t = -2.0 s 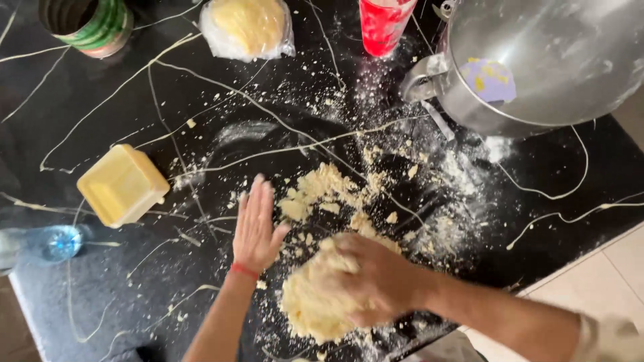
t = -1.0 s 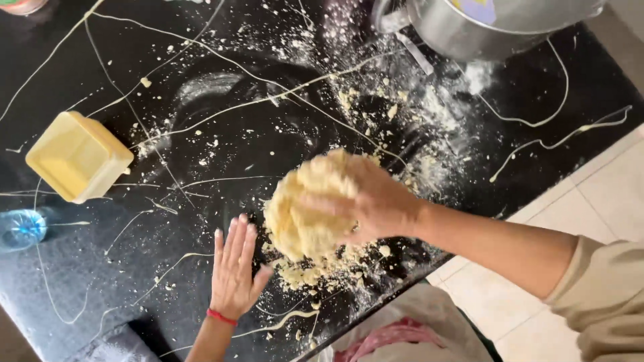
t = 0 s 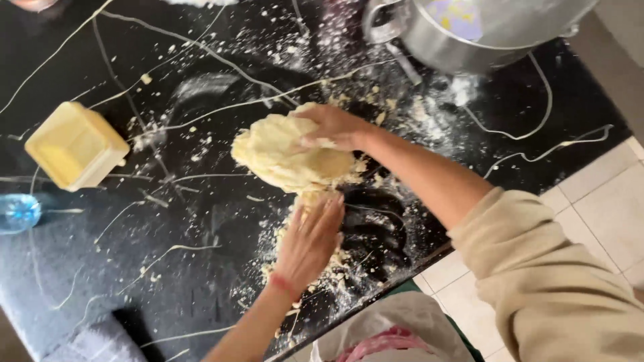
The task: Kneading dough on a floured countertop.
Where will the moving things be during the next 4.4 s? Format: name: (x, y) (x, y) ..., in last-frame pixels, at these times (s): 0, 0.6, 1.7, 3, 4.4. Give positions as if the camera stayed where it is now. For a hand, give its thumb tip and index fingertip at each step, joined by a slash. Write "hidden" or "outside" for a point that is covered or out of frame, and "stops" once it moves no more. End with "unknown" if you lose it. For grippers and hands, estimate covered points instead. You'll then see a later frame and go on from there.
pale yellow dough lump: (292, 153) (316, 201) (293, 213) (284, 206) (288, 194)
left hand: (338, 242)/(340, 208) (312, 228)/(261, 189) (265, 173)/(258, 169) (242, 165)/(252, 164) (235, 161)/(248, 165)
right hand: (298, 143)/(289, 116) (315, 211)/(316, 179) (263, 171)/(268, 170) (262, 167)/(266, 151) (262, 149)/(275, 160)

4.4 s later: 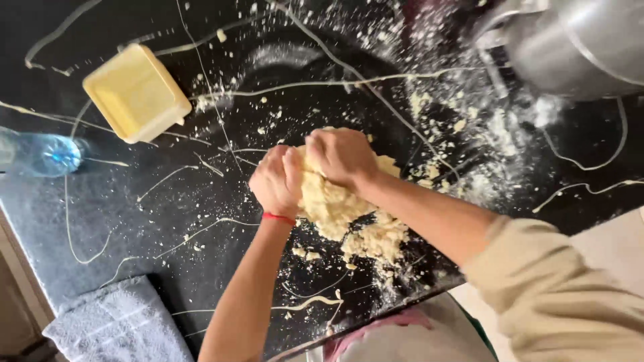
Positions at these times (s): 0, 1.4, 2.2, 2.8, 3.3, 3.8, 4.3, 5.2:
pale yellow dough lump: (332, 189) (460, 167) (396, 177) (364, 233) (362, 237) (345, 219) (334, 209) (339, 237)
left hand: (286, 146)/(292, 150) (437, 148)/(437, 126) (381, 235)/(341, 195) (345, 206)/(328, 163) (326, 212)/(324, 194) (291, 148)/(288, 119) (337, 214)/(317, 183) (317, 274)/(309, 242)
right hand: (311, 136)/(319, 149) (480, 140)/(479, 136) (425, 185)/(409, 146) (351, 271)/(344, 255) (333, 226)/(327, 192) (350, 221)/(343, 196) (335, 197)/(326, 176) (351, 251)/(343, 229)

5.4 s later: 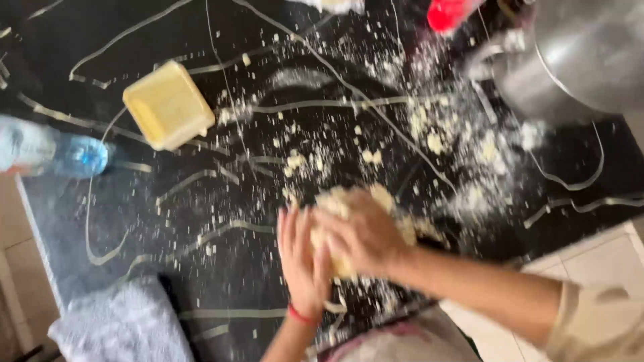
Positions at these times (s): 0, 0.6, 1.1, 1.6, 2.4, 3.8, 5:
pale yellow dough lump: (347, 233) (321, 219) (372, 230) (353, 196) (382, 225) (382, 225) (428, 146)
left hand: (317, 241)/(307, 212) (276, 192)/(278, 184) (368, 238)/(355, 201) (348, 167)/(343, 155) (293, 157)/(313, 122) (273, 175)/(281, 141) (356, 191)/(332, 128)
right hand: (321, 226)/(319, 210) (297, 186)/(300, 186) (372, 220)/(361, 194) (361, 161)/(351, 150) (357, 205)/(314, 165) (342, 266)/(292, 198) (463, 164)/(458, 124)

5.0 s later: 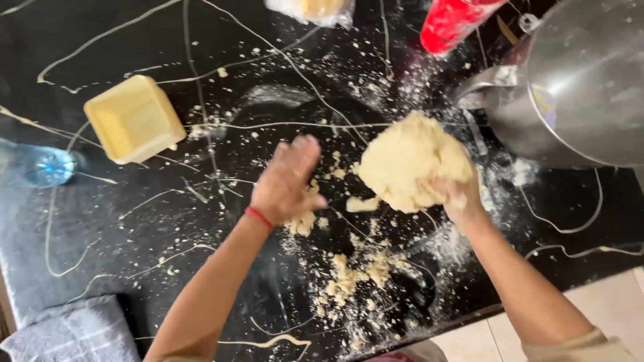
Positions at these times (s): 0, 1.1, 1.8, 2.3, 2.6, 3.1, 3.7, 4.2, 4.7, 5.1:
pale yellow dough lump: (413, 163) (465, 221) (343, 261) (341, 271) (341, 264) (348, 269) (336, 248) (341, 273) (330, 279) (315, 240)
left hand: (334, 205)/(314, 140) (350, 304)/(378, 258) (283, 243)/(289, 209) (311, 260)/(305, 231) (319, 220)/(323, 209) (310, 230)/(306, 212) (299, 216)/(302, 219) (303, 286)/(298, 253) (303, 266)/(283, 234) (264, 211)/(272, 214)
right hand: (440, 184)/(442, 142) (475, 235)/(499, 201) (326, 309)/(332, 257) (321, 266)/(318, 227) (336, 233)/(331, 212) (341, 312)/(335, 274) (321, 217)/(315, 206) (319, 300)/(314, 273) (297, 283)/(289, 273) (289, 193)/(299, 205)

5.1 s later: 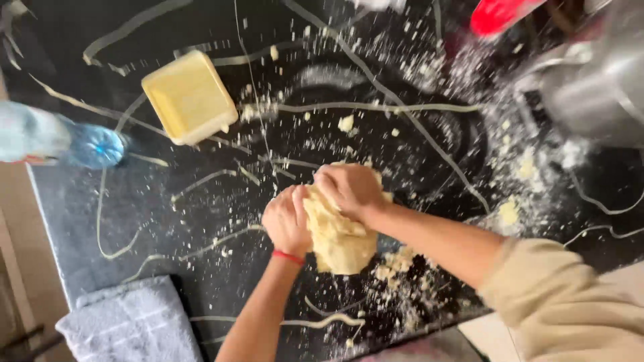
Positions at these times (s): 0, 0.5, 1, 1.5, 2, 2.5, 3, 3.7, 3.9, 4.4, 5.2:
pale yellow dough lump: (342, 223) (379, 243) (365, 220) (400, 179) (408, 163) (413, 171) (379, 251) (378, 218) (376, 200) (404, 263) (375, 255)
left hand: (296, 192)/(301, 196) (371, 250)/(359, 222) (363, 201)/(350, 189) (396, 306)/(399, 276) (355, 222)/(358, 199) (377, 232)/(366, 193) (346, 228)/(350, 201) (356, 169)/(354, 177) (374, 147)/(361, 151) (407, 269)/(395, 237) (375, 250)/(361, 218)
right hand: (320, 175)/(328, 188) (402, 234)/(375, 236) (375, 193)/(359, 178) (435, 143)/(426, 139) (457, 131)/(447, 142) (466, 140)/(433, 136) (387, 294)/(392, 266) (374, 168)/(376, 173) (385, 147)/(381, 156) (410, 245)/(412, 220) (377, 239)/(380, 234)

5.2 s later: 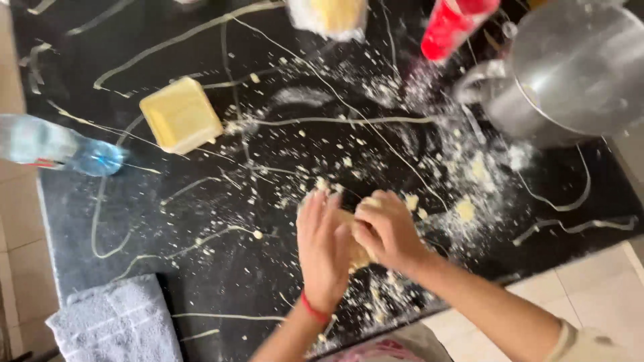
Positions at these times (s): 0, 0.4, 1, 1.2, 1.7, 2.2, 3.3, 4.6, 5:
pale yellow dough lump: (354, 239) (338, 227) (367, 243) (365, 243) (341, 178) (334, 244) (331, 239) (350, 198) (348, 242)
left hand: (350, 229)/(338, 201) (298, 194)/(303, 179) (351, 230)/(354, 220) (361, 242)/(353, 215) (333, 121)/(329, 141) (327, 247)/(306, 221) (246, 221)/(245, 200) (315, 170)/(317, 173) (331, 217)/(332, 199)
right hand: (355, 223)/(359, 220) (307, 196)/(307, 183) (375, 228)/(363, 232) (367, 225)/(366, 205) (348, 116)/(347, 127) (331, 229)/(327, 215) (407, 187)/(392, 175) (331, 141)/(333, 146) (342, 201)/(332, 189)

